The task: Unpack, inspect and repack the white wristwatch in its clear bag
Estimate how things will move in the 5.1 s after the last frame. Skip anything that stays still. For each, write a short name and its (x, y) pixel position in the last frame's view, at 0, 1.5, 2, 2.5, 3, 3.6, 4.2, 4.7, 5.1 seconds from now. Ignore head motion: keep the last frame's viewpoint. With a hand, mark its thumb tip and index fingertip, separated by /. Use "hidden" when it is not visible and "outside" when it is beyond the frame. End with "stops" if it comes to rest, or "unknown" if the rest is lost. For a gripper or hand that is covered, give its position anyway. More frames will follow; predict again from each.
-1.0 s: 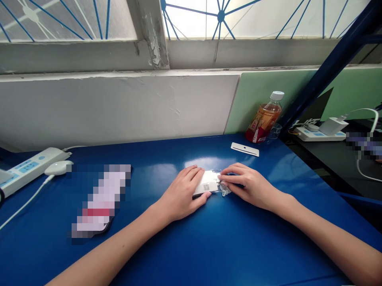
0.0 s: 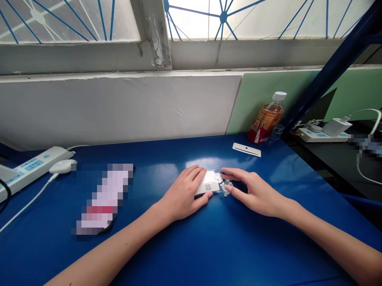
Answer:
white wristwatch: hidden hidden hidden hidden hidden (228, 181) (218, 191) (215, 185) (214, 184)
clear plastic bag with paper insert: (210, 182) (210, 182) (211, 183) (211, 183) (215, 184) (227, 182) (220, 195) (215, 188) (215, 188)
left hand: (211, 194)/(209, 174) (211, 196)/(209, 171) (212, 196)/(211, 172) (212, 195)/(210, 171) (212, 196)/(215, 173) (208, 191)/(208, 167) (218, 217)/(213, 171) (214, 211)/(207, 168) (212, 209)/(205, 166)
right hand: (226, 187)/(219, 170) (224, 193)/(213, 178) (223, 202)/(212, 176) (221, 199)/(212, 177) (231, 178)/(219, 173) (240, 165)/(240, 169) (227, 172)/(222, 169) (227, 210)/(217, 169) (226, 209)/(217, 169)

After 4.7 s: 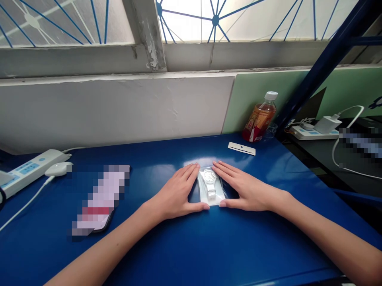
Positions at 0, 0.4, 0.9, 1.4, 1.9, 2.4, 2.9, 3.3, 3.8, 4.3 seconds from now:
clear plastic bag with paper insert: (211, 187) (210, 186) (210, 186) (211, 186) (210, 187) (208, 185) (207, 183) (208, 183) (206, 180) (205, 181)
left hand: (209, 209)/(202, 167) (208, 207)/(200, 166) (208, 206)/(202, 167) (209, 206)/(204, 169) (208, 207)/(202, 170) (205, 201)/(200, 166) (205, 200)/(200, 168) (203, 198)/(200, 166) (201, 190)/(202, 170) (203, 196)/(201, 169)
right hand: (222, 208)/(212, 168) (221, 206)/(212, 168) (221, 206)/(213, 167) (222, 206)/(213, 167) (222, 207)/(213, 166) (217, 204)/(209, 166) (218, 200)/(208, 165) (219, 196)/(211, 167) (223, 180)/(217, 180) (221, 190)/(212, 167)

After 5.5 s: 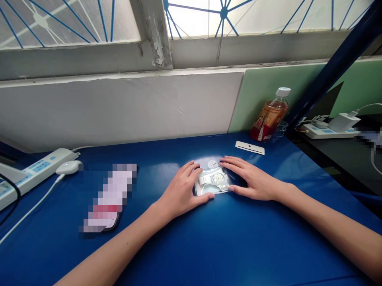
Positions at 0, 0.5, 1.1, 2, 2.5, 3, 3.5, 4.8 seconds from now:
left hand: (213, 197)/(204, 171) (213, 197)/(204, 170) (211, 196)/(203, 169) (211, 194)/(203, 168) (207, 191)/(206, 169) (204, 186)/(214, 182) (209, 187)/(210, 169) (209, 195)/(205, 168)
right hand: (229, 189)/(218, 165) (229, 189)/(219, 164) (229, 189)/(220, 164) (229, 195)/(221, 165) (231, 199)/(220, 167) (232, 181)/(224, 178) (231, 170)/(223, 163) (229, 198)/(220, 165)

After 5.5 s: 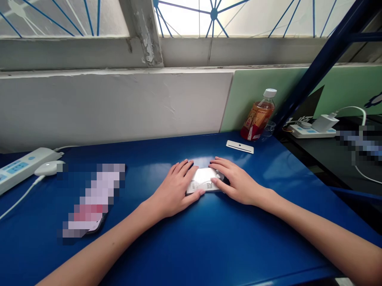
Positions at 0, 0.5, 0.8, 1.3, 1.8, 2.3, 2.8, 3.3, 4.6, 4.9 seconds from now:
white wristwatch: hidden hidden hidden hidden hidden (215, 175) (221, 174) (228, 172) (206, 160) (207, 164)
clear plastic bag with paper insert: (205, 180) (206, 181) (206, 181) (204, 181) (202, 181) (202, 179) (201, 179) (203, 180) (186, 176) (186, 176)
left hand: (203, 191)/(200, 169) (203, 191)/(200, 168) (203, 189)/(200, 169) (195, 188)/(193, 171) (202, 191)/(198, 170) (201, 190)/(199, 169) (203, 192)/(197, 168) (203, 191)/(197, 172) (218, 164)/(229, 174) (213, 167)/(229, 177)
right hand: (213, 180)/(208, 167) (220, 178)/(206, 166) (220, 178)/(203, 170) (221, 176)/(213, 174) (219, 180)/(211, 172) (219, 182)/(212, 175) (223, 183)/(215, 172) (230, 179)/(226, 172) (205, 131)/(187, 135) (201, 142)/(187, 141)

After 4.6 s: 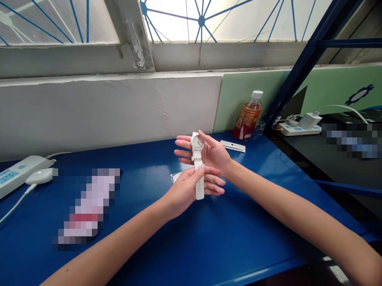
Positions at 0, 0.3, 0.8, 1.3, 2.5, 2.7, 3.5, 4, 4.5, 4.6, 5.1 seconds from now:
white wristwatch: (198, 161) (199, 165) (201, 166) (202, 166) (202, 166) (206, 161) (203, 166) stops
left hand: (210, 164)/(220, 174) (206, 168)/(221, 176) (207, 170)/(221, 179) (206, 172)/(221, 181) (205, 171)/(219, 181) (204, 167)/(213, 171) (207, 173)/(221, 181) (211, 176)/(223, 179) stops
right hand: (197, 134)/(180, 139) (194, 144)/(180, 144) (195, 144)/(179, 146) (201, 138)/(181, 145) (203, 141)/(183, 147) (208, 136)/(191, 140) (196, 148)/(183, 146) (200, 142)/(185, 146) (207, 132)/(184, 148) (208, 131)/(185, 147) (210, 130)/(186, 146)

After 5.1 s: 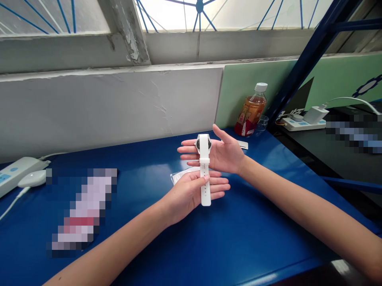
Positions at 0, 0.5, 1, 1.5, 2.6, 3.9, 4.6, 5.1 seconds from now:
white wristwatch: (205, 164) (202, 163) (201, 164) (211, 148) (207, 163) (199, 152) (214, 161) (210, 167)
clear plastic bag with paper insert: (181, 176) (181, 176) (181, 176) (181, 176) (181, 176) (181, 176) (202, 179) (199, 179)
left hand: (214, 175)/(221, 175) (212, 175)/(219, 175) (208, 174)/(218, 174) (186, 151)/(206, 152) (214, 172)/(221, 175) (197, 165)/(201, 164) (206, 189)/(202, 166) (200, 185)/(201, 167)
right hand: (210, 126)/(185, 144) (210, 125)/(185, 144) (205, 136)/(185, 145) (219, 115)/(216, 125) (215, 117)/(185, 136) (214, 146)/(205, 145) (221, 159)/(216, 158) (220, 162)/(216, 162)

